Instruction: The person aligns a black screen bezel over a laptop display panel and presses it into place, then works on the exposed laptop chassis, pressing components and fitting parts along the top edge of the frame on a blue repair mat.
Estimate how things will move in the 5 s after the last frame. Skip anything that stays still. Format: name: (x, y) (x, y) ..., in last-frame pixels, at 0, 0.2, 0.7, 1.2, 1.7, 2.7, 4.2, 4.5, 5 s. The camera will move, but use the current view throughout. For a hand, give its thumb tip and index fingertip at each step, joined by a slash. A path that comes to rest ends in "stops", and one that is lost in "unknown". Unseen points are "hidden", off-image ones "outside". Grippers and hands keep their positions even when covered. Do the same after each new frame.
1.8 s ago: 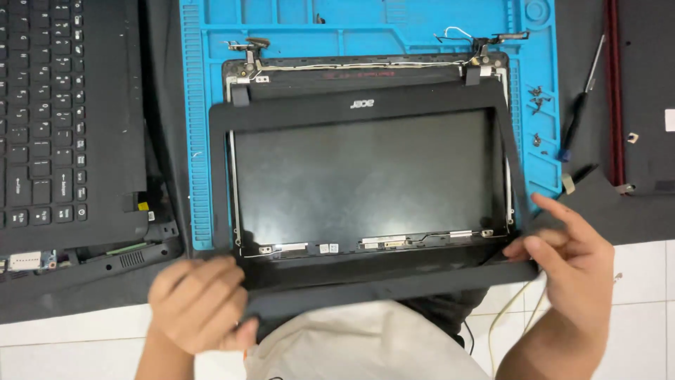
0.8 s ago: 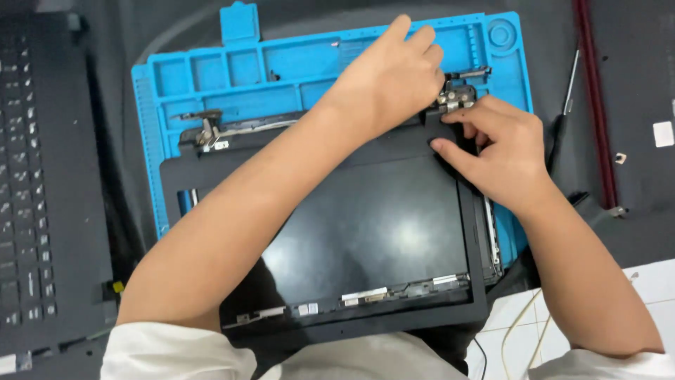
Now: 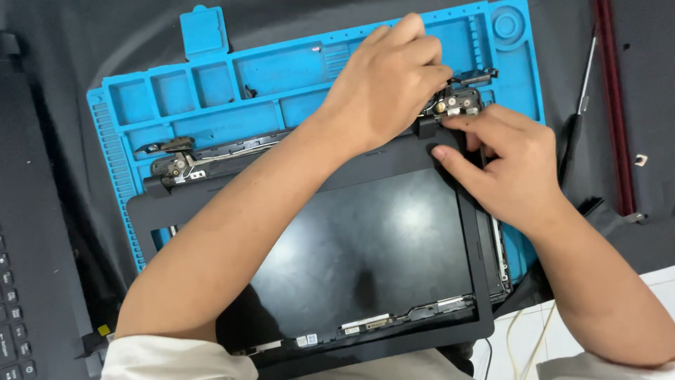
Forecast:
black Acer screen bezel: (314, 245) (313, 246) (313, 244) (309, 249) (318, 243) (326, 233) (347, 228) (350, 222) (354, 215)
left hand: (435, 92)/(434, 87) (439, 88)/(441, 83) (441, 78)/(435, 77) (419, 82)/(410, 78) (399, 116)/(420, 68) (414, 122)/(407, 55) (352, 159)/(355, 120) (351, 147)/(361, 114) (271, 157)/(277, 112)
right hand: (438, 154)/(446, 123) (441, 145)/(447, 112) (429, 145)/(440, 103) (430, 152)/(439, 103) (433, 155)/(436, 120) (449, 148)/(460, 105) (467, 138)/(478, 101) (471, 131)/(483, 100) (477, 131)/(495, 97)

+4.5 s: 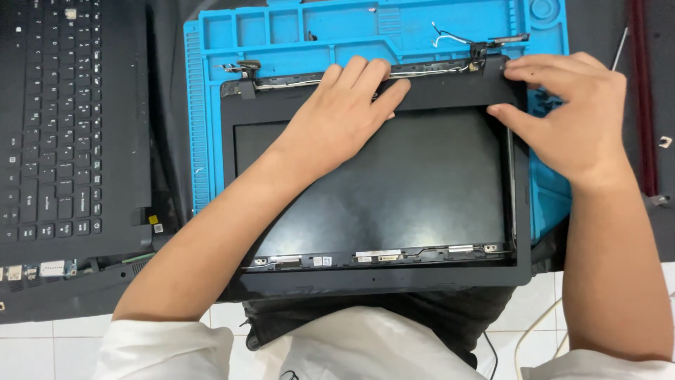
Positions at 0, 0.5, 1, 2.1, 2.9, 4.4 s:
black Acer screen bezel: (376, 186) (380, 183) (385, 178) (388, 171) (385, 170) (381, 165)
left hand: (386, 112)/(400, 78) (315, 110)/(328, 64) (239, 60)/(242, 46) (250, 86)/(235, 69) (249, 93)/(230, 60) (241, 80)/(236, 62)
right hand: (500, 111)/(513, 79) (506, 110)/(525, 75) (512, 108)/(529, 76) (518, 100)/(533, 68) (506, 102)/(528, 70) (508, 98)/(525, 73)

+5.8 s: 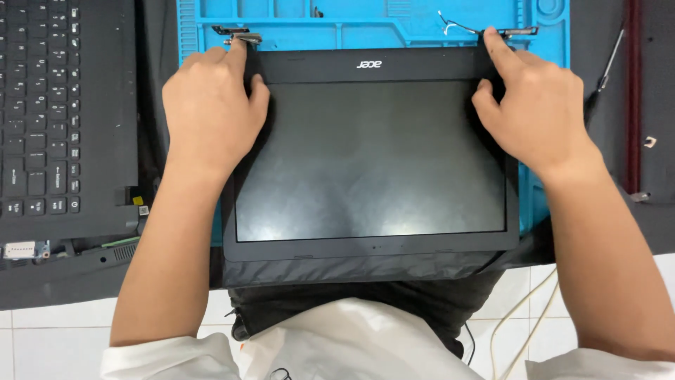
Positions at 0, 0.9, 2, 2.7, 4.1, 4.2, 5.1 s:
black Acer screen bezel: (371, 155) (363, 164) (356, 176) (354, 180) (329, 149) (318, 148) (338, 143)
left hand: (254, 75)/(237, 42) (475, 27)/(473, 8) (476, 41)/(465, 41) (474, 50)/(452, 50) (264, 185)/(222, 117) (269, 176)/(224, 108) (270, 121)/(216, 61)
right hand: (485, 79)/(491, 25) (466, 95)/(479, 44) (485, 82)/(491, 52) (477, 88)/(481, 56) (471, 90)/(454, 65) (439, 81)/(420, 68) (251, 50)/(225, 35)

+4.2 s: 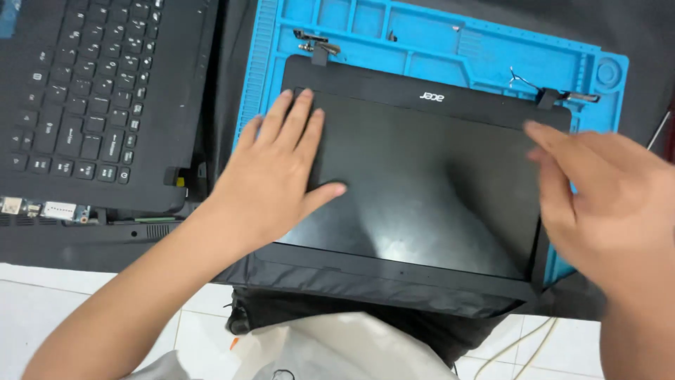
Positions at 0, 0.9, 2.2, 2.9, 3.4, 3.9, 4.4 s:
black Acer screen bezel: (409, 177) (411, 173) (418, 175) (418, 165) (420, 165) (422, 164) (421, 170)
left hand: (340, 190)/(313, 113) (348, 135)/(313, 65) (353, 133)/(316, 58) (353, 134)/(315, 59) (351, 135)/(317, 58) (337, 158)/(291, 93) (331, 218)/(292, 155)
right hand: (556, 149)/(542, 132) (347, 62)/(324, 41) (354, 57)/(334, 39) (340, 46)/(338, 38) (336, 54)/(337, 34) (362, 49)/(359, 30) (328, 104)/(310, 76)

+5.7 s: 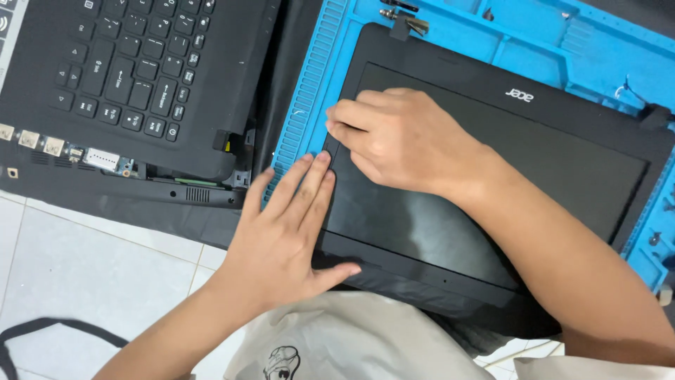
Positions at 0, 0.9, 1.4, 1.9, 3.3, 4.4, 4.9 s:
black Acer screen bezel: (482, 177) (493, 178) (504, 199) (511, 193) (510, 203) (522, 206) (533, 212)
laptop display panel with lid and hinges: (482, 177) (490, 183) (502, 205) (510, 197) (502, 206) (522, 210) (547, 221)
left hand: (357, 266)/(323, 175) (346, 246)/(335, 210) (332, 169)/(346, 154) (338, 242)/(346, 250) (349, 162)/(373, 130) (371, 118)/(410, 84) (378, 205)/(406, 164)
right hand: (355, 147)/(339, 129) (399, 257)/(382, 236) (406, 268)/(396, 260) (415, 276)/(404, 271) (377, 277)/(364, 272) (383, 280)/(367, 272) (380, 283)/(374, 282)

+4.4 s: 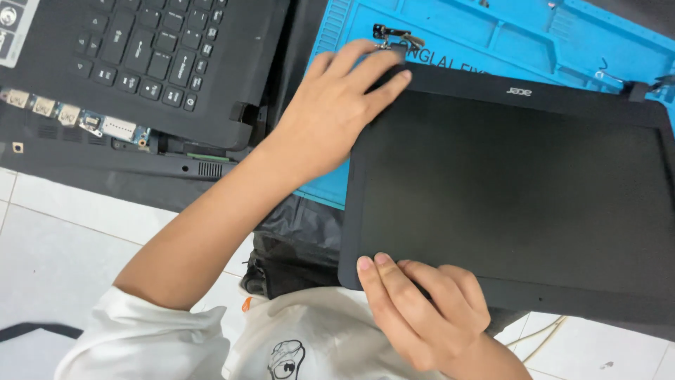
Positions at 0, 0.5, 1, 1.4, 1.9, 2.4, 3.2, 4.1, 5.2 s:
black Acer screen bezel: (517, 185) (528, 188) (523, 185) (519, 179) (510, 172) (499, 166) (486, 179) (451, 192) (451, 183)
laptop display panel with lid and hinges: (517, 185) (528, 188) (523, 185) (519, 179) (510, 172) (499, 166) (486, 179) (451, 192) (451, 183)
left hand: (364, 108)/(402, 72) (374, 193)/(401, 149) (351, 268)/(355, 268) (356, 264)/(364, 258) (342, 250)/(350, 252) (346, 238)/(341, 244) (457, 287)/(470, 274) (461, 286)/(464, 289) (486, 294)/(501, 281)
right hand: (383, 266)/(367, 258) (380, 268)/(374, 267) (390, 279)/(384, 267) (393, 279)/(394, 272) (427, 278)/(426, 274) (463, 266)/(466, 274) (476, 283)/(478, 273) (521, 318)/(525, 310) (520, 287)/(542, 286)

